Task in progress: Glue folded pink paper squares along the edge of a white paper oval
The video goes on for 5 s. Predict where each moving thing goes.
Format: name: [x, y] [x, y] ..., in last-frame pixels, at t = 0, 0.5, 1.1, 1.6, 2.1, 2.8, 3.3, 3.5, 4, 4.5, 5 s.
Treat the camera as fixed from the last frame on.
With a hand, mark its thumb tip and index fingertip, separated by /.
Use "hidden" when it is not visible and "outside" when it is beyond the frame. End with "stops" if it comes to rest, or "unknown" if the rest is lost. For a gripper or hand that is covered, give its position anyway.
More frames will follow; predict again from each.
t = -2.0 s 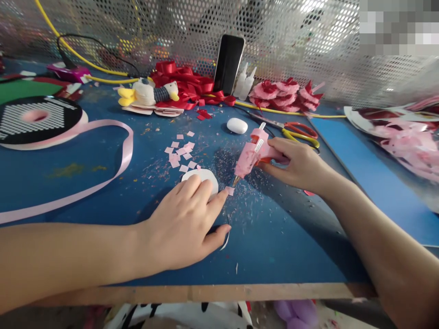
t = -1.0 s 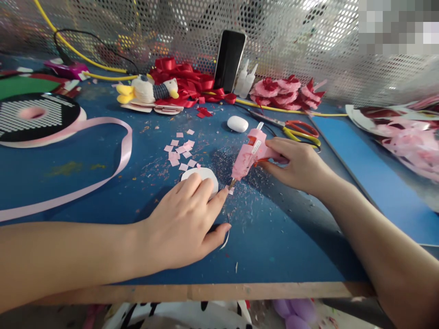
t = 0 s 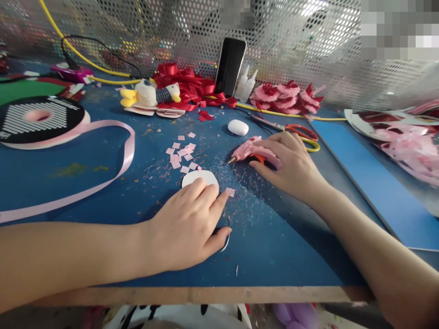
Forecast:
small pink paper square: [230, 192] [230, 191] [229, 191] [233, 186] [236, 200] [235, 193] [234, 194] [234, 195] [241, 194] [238, 193] [232, 194]
left hand: [229, 228]/[230, 192] [229, 225]/[229, 192] [229, 225]/[229, 192] [225, 206]/[226, 198] [235, 196]/[226, 214] [234, 193]/[222, 208] [233, 193]/[222, 208] [234, 192]/[220, 208] [236, 200]/[240, 196] [235, 197]/[235, 197] [226, 194]/[227, 201]
right hand: [252, 166]/[250, 151] [238, 196]/[238, 191] [238, 188]/[236, 191] [244, 183]/[240, 189] [246, 197]/[246, 202] [238, 195]/[238, 193] [236, 195]/[237, 196] [236, 194]/[237, 197] [247, 191]/[243, 197] [243, 194]/[241, 199] [236, 191]/[237, 197]

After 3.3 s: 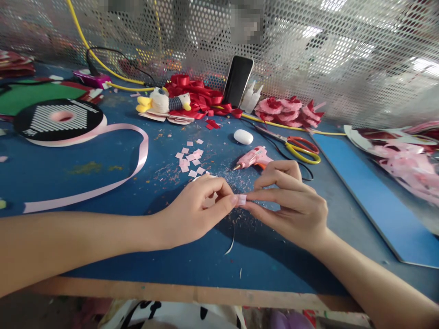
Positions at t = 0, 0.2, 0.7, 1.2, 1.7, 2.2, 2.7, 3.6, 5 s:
small pink paper square: [241, 199] [241, 199] [248, 199] [245, 198] [239, 199] [249, 192] [245, 201] [242, 204] [217, 155]
left hand: [240, 198]/[229, 212] [241, 197]/[228, 212] [243, 205]/[246, 201] [242, 201]/[242, 202] [233, 198]/[234, 205] [237, 196]/[241, 197] [244, 205]/[237, 205] [238, 202]/[236, 209] [218, 153]/[213, 160]
right hand: [243, 200]/[244, 201] [242, 199]/[244, 201] [254, 197]/[251, 202] [250, 199]/[249, 203] [243, 196]/[243, 202] [250, 192]/[250, 194] [253, 197]/[247, 201] [243, 202]/[247, 204] [227, 220]/[216, 204]

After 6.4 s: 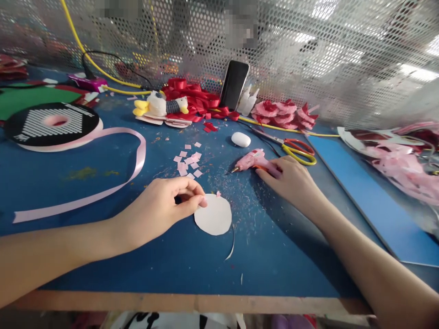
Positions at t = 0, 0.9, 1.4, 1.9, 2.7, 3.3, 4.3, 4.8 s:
pink hot glue gun: [254, 161] [250, 169] [250, 169] [258, 172] [257, 157] stops
small pink paper square: [204, 202] [208, 206] [209, 206] [208, 207] [216, 200] [218, 197] [220, 195] [223, 198]
left hand: [205, 197]/[202, 203] [205, 206]/[203, 212] [205, 205]/[205, 209] [204, 207]/[205, 209] [216, 202]/[215, 211] [211, 215]/[215, 210] [208, 219]/[210, 210] [208, 209]/[208, 200]
right hand: [257, 171]/[267, 172] [254, 179]/[269, 182] [256, 178]/[268, 182] [264, 175]/[260, 168] [228, 206]/[225, 201] [231, 192]/[229, 194] [229, 196]/[225, 195] [227, 198]/[224, 197]

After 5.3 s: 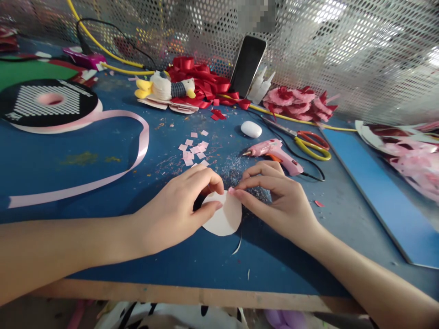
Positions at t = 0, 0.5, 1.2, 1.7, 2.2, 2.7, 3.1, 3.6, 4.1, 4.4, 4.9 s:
pink hot glue gun: [268, 150] [268, 150] [268, 150] [268, 150] [271, 147] [273, 141] [287, 134] [298, 133] stops
small pink paper square: [231, 191] [234, 188] [222, 188] stops
small pink paper square: hidden [197, 167] [207, 168] [237, 168] [231, 172] [230, 171] [230, 171] hidden hidden hidden hidden
left hand: [215, 201]/[218, 196] [206, 175]/[206, 174] [204, 174]/[208, 174] [234, 171]/[232, 172] [232, 166]/[232, 167] [241, 157]/[238, 152] [242, 149]/[243, 148] [300, 139]/[291, 131] [300, 135]/[285, 136] [296, 133]/[286, 134] [294, 126]/[294, 124]
right hand: [236, 191]/[236, 192] [241, 191]/[238, 198] [263, 172]/[254, 179] [268, 165]/[270, 159] [275, 157]/[288, 166] [273, 155]/[277, 163] [294, 141]/[276, 158] [293, 146]/[278, 167] [291, 151]/[272, 168] stops

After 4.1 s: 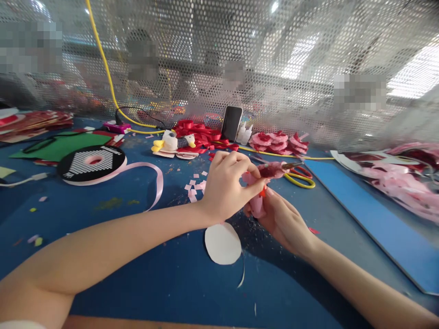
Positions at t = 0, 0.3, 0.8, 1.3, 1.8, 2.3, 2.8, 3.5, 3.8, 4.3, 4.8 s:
left hand: [266, 177]/[257, 178] [263, 176]/[257, 177] [261, 172]/[261, 170] [260, 168]/[264, 164] [258, 170]/[262, 171] [264, 176]/[256, 176] [261, 175]/[258, 174] [258, 174]/[255, 175] [258, 175]/[254, 174] [255, 173]/[253, 174] [253, 173]/[250, 173]
right hand: [265, 187]/[255, 201] [266, 188]/[256, 201] [266, 187]/[256, 202] [265, 188]/[253, 197] [264, 189]/[253, 198] [266, 185]/[255, 195] [262, 188]/[253, 194] [262, 188]/[255, 200] [253, 194]/[250, 193] [254, 193]/[257, 201] [254, 195]/[258, 204]

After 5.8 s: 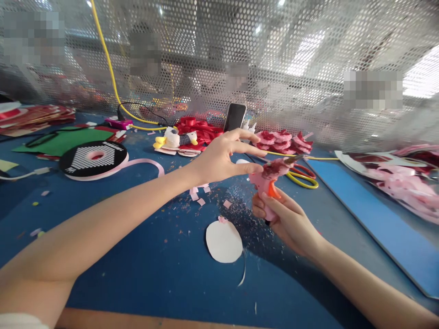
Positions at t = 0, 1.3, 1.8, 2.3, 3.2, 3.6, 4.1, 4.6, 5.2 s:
left hand: [258, 168]/[268, 160] [262, 165]/[261, 166] [252, 162]/[249, 161] [224, 170]/[226, 169] [221, 171]/[219, 173] [221, 166]/[225, 169] [222, 169]/[221, 165] [223, 167]/[226, 166] [231, 168]/[225, 166]
right hand: [261, 191]/[260, 192] [265, 194]/[264, 196] [268, 191]/[269, 194] stops

